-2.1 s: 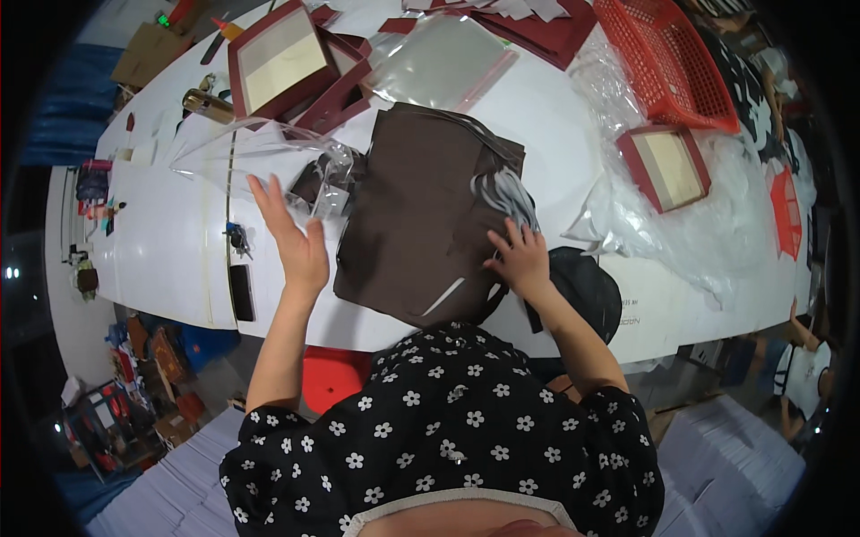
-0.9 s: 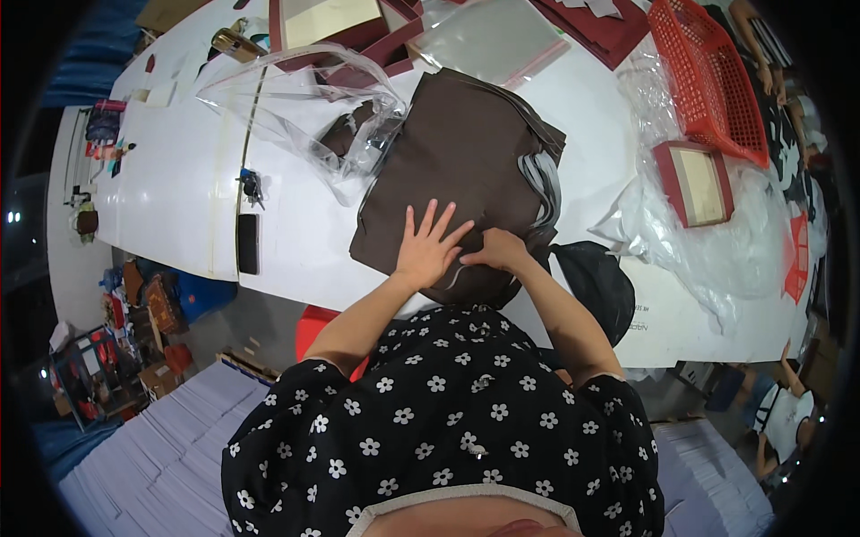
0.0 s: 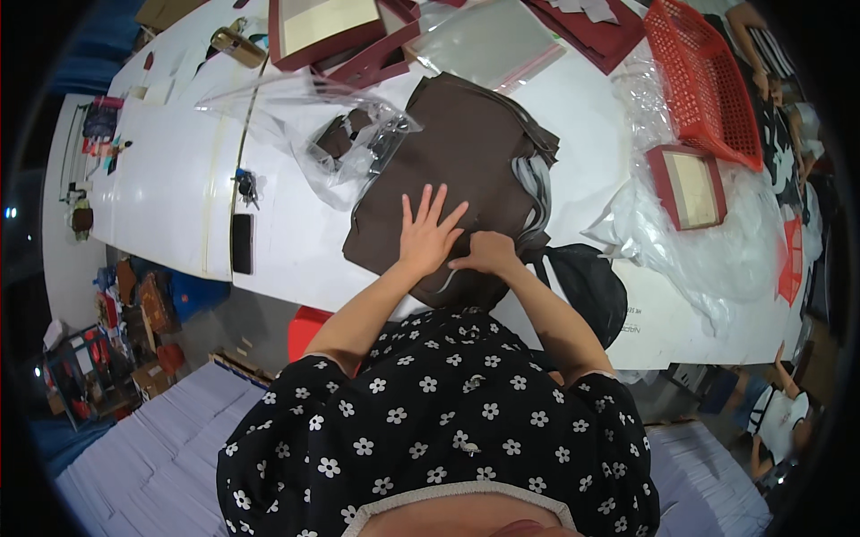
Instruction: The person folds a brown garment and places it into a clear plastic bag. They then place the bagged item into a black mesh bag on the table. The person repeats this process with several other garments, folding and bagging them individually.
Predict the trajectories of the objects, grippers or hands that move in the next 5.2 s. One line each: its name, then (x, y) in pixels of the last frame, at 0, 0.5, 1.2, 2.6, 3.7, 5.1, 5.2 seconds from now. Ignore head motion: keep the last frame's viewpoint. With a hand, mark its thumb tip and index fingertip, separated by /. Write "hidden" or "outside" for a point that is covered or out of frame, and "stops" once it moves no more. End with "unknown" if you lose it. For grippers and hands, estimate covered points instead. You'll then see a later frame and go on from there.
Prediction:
bundle of small brown fabric pieces: hidden hidden hidden (504, 232) (493, 200) (687, 224) (679, 233)
left hand: (460, 234)/(467, 206) (457, 229)/(466, 203) (459, 292)/(440, 235) (460, 288)/(447, 233) (489, 264)/(480, 264) (501, 297)/(486, 256) (496, 299)/(480, 259)
right hand: (454, 268)/(477, 250) (452, 278)/(459, 265) (453, 269)/(469, 246) (491, 229)/(496, 225) (475, 198)/(492, 208) (726, 228)/(704, 204) (718, 235)/(694, 212)

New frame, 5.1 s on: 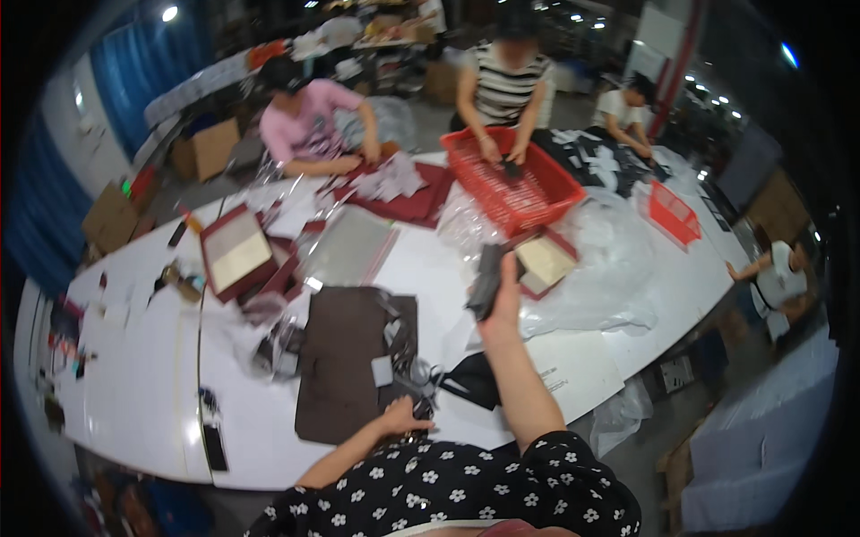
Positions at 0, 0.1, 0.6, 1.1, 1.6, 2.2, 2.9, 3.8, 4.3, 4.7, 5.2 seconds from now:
bundle of small brown fabric pieces: (486, 279) (490, 289) (382, 336) (400, 321) (375, 361) (383, 399) (368, 327) hidden hidden hidden hidden
left hand: (432, 426)/(409, 405) (425, 425)/(401, 405) (384, 343)/(378, 348) (394, 331)/(393, 327) (377, 372)/(366, 362) (376, 421)/(370, 398) (350, 328)/(342, 315) (256, 364)/(264, 362) (358, 406)/(351, 375) (367, 422)/(358, 393) (369, 416)/(357, 386)
right hand: (510, 257)/(491, 259) (513, 266)/(491, 269) (390, 329)/(388, 320) (412, 304)/(401, 303) (382, 373)/(379, 363) (410, 404)/(405, 396) (365, 350)/(359, 322) (255, 309)/(263, 306) (407, 402)/(393, 387) (401, 395)/(395, 381) (401, 421)/(404, 405)

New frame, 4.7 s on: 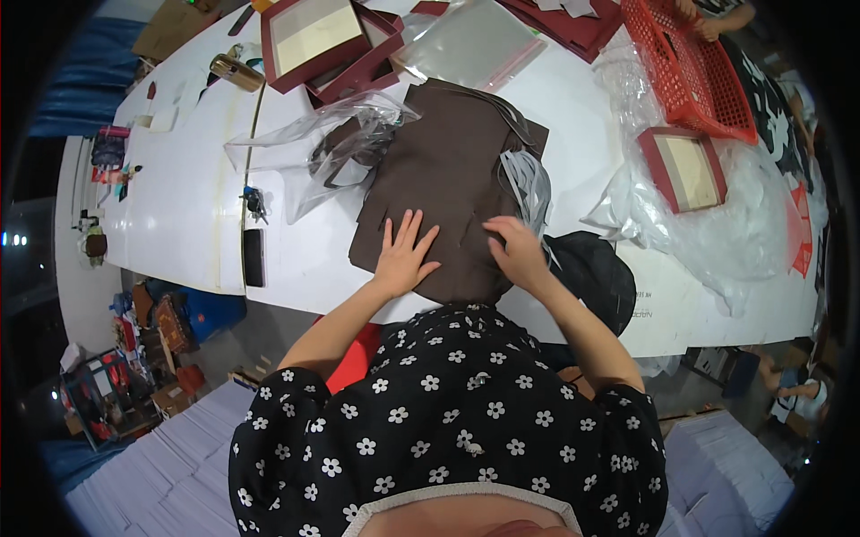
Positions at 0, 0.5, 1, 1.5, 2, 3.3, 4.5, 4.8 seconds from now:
clear plastic bag: (329, 148) (329, 148) (329, 148) (329, 148) (329, 148) (303, 159) (337, 156) (337, 156)
large stack of brown fabric sheets: (450, 188) (452, 189) (447, 196) (444, 199) (447, 198) (438, 221) (444, 193) (449, 191)
left hand: (437, 263)/(438, 225) (441, 256)/(440, 216) (420, 277)/(419, 264) (430, 275)/(427, 271) (436, 277)/(427, 271) (464, 284)/(463, 251) (443, 294)/(442, 279) (445, 255)/(454, 231)
right hand: (490, 246)/(488, 224) (475, 272)/(485, 253) (497, 292)/(501, 287) (453, 285)/(458, 269) (549, 218)/(557, 212) (322, 133)/(320, 130) (445, 285)/(471, 256) (444, 283)/(466, 258)

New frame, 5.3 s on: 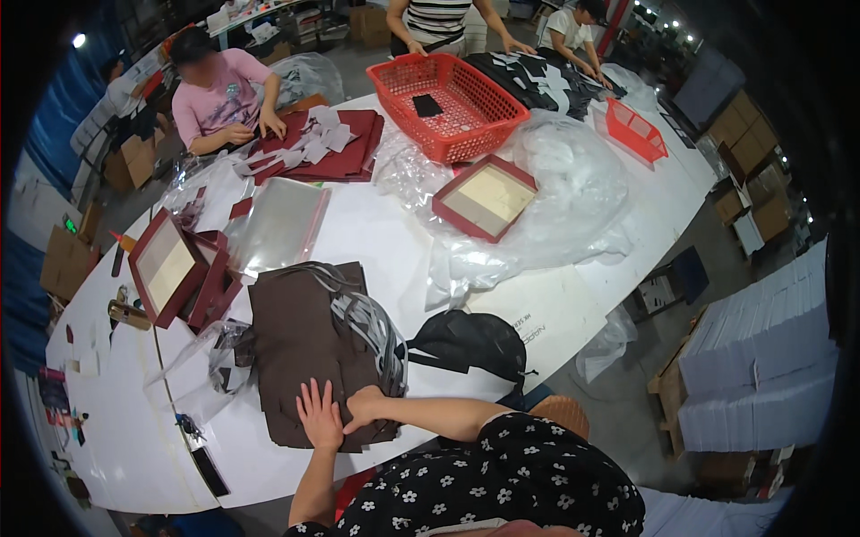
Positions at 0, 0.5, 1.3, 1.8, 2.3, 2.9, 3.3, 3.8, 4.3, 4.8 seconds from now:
bundle of small brown fabric pieces: hidden hidden (382, 427) (399, 425) (388, 427) (389, 427) (386, 389) (409, 391) (402, 388) (360, 375)
left hand: (336, 405)/(328, 384) (333, 408)/(328, 386) (340, 401)/(332, 379) (340, 401)/(333, 380) (340, 400)/(331, 379) (336, 404)/(328, 381) (344, 396)/(335, 375) (349, 397)/(328, 376) (401, 409)/(385, 397) (384, 398)/(369, 395)
right hand: (349, 432)/(366, 415) (355, 436)/(362, 421) (401, 438)/(392, 425) (404, 432)/(401, 417) (400, 421)/(399, 418) (392, 441)/(395, 428) (374, 395)/(379, 390) (413, 401)/(405, 388) (394, 391)/(396, 382) (352, 369)/(372, 364)

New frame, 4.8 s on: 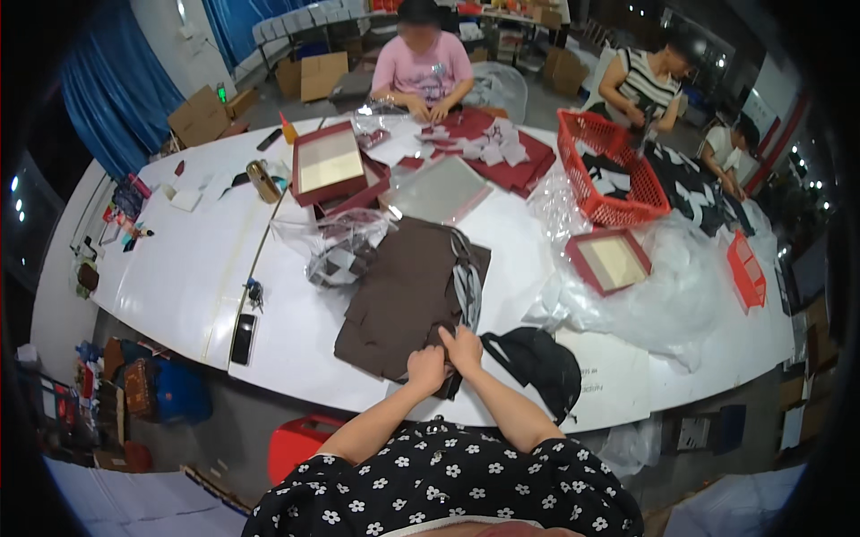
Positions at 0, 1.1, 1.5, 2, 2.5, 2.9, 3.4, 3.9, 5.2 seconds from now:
clear plastic bag: (339, 248) (339, 248) (339, 248) (339, 248) (339, 248) (319, 256) (331, 253) (338, 242) (334, 255)
large stack of brown fabric sheets: (410, 298) (413, 317) (415, 313) (410, 312) (415, 322) (415, 322) (415, 322) (415, 322) (419, 310)
bundle of small brown fabric pieces: (442, 338) (464, 346) (461, 349) (560, 290) (415, 276) (347, 258) (352, 255) (341, 226) hidden
left hand: (449, 368)/(439, 359) (447, 399)/(443, 388) (451, 371)/(445, 351) (441, 370)/(441, 359) (365, 313)/(349, 285) (314, 276)/(309, 273) (308, 254)/(305, 257) (309, 262)/(303, 259) (415, 349)/(425, 331)
right hand: (440, 329)/(456, 337) (461, 320)/(463, 325) (470, 315)/(465, 325) (569, 261)/(556, 285) (404, 235)/(391, 258) (334, 242)/(329, 256) (335, 237)/(338, 253) (341, 208)/(336, 212) (417, 380)/(428, 372)

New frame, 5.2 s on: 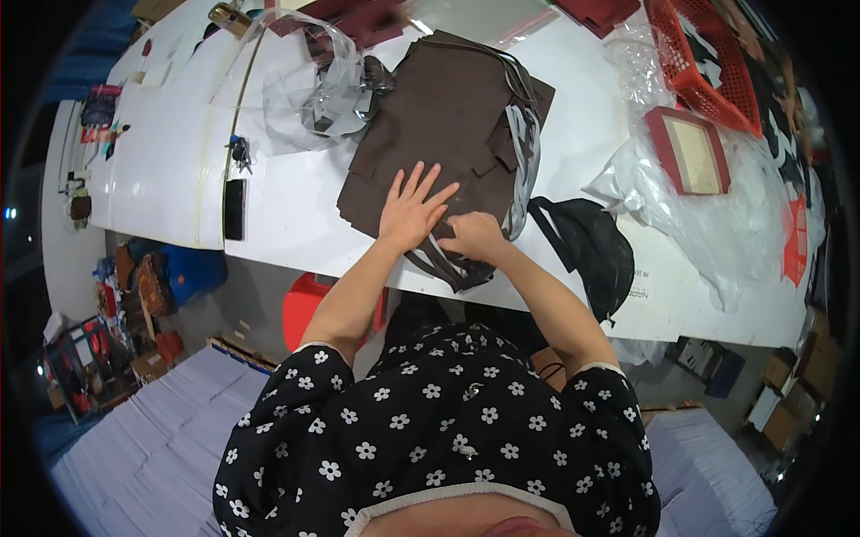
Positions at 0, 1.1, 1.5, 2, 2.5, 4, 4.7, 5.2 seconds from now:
clear plastic bag: (322, 87) (322, 87) (322, 87) (322, 87) (322, 87) (305, 83) (295, 61) (300, 96)
bundle of small brown fabric pieces: (446, 231) (428, 330) (520, 249) (545, 299) (491, 211) hidden hidden hidden
left hand: (444, 208)/(458, 185) (445, 209)/(461, 186) (444, 206)/(458, 183) (447, 206)/(462, 183) (451, 209)/(454, 177) (274, 164)/(270, 153) (208, 50)/(225, 55) (190, 102)/(218, 117)
right hand: (444, 246)/(458, 235) (441, 318)/(454, 307) (518, 258)/(532, 243) (543, 309)/(557, 298) (501, 193)/(488, 183) (293, 93)/(304, 65) (355, 24)/(368, 25) (356, 67)/(337, 45)

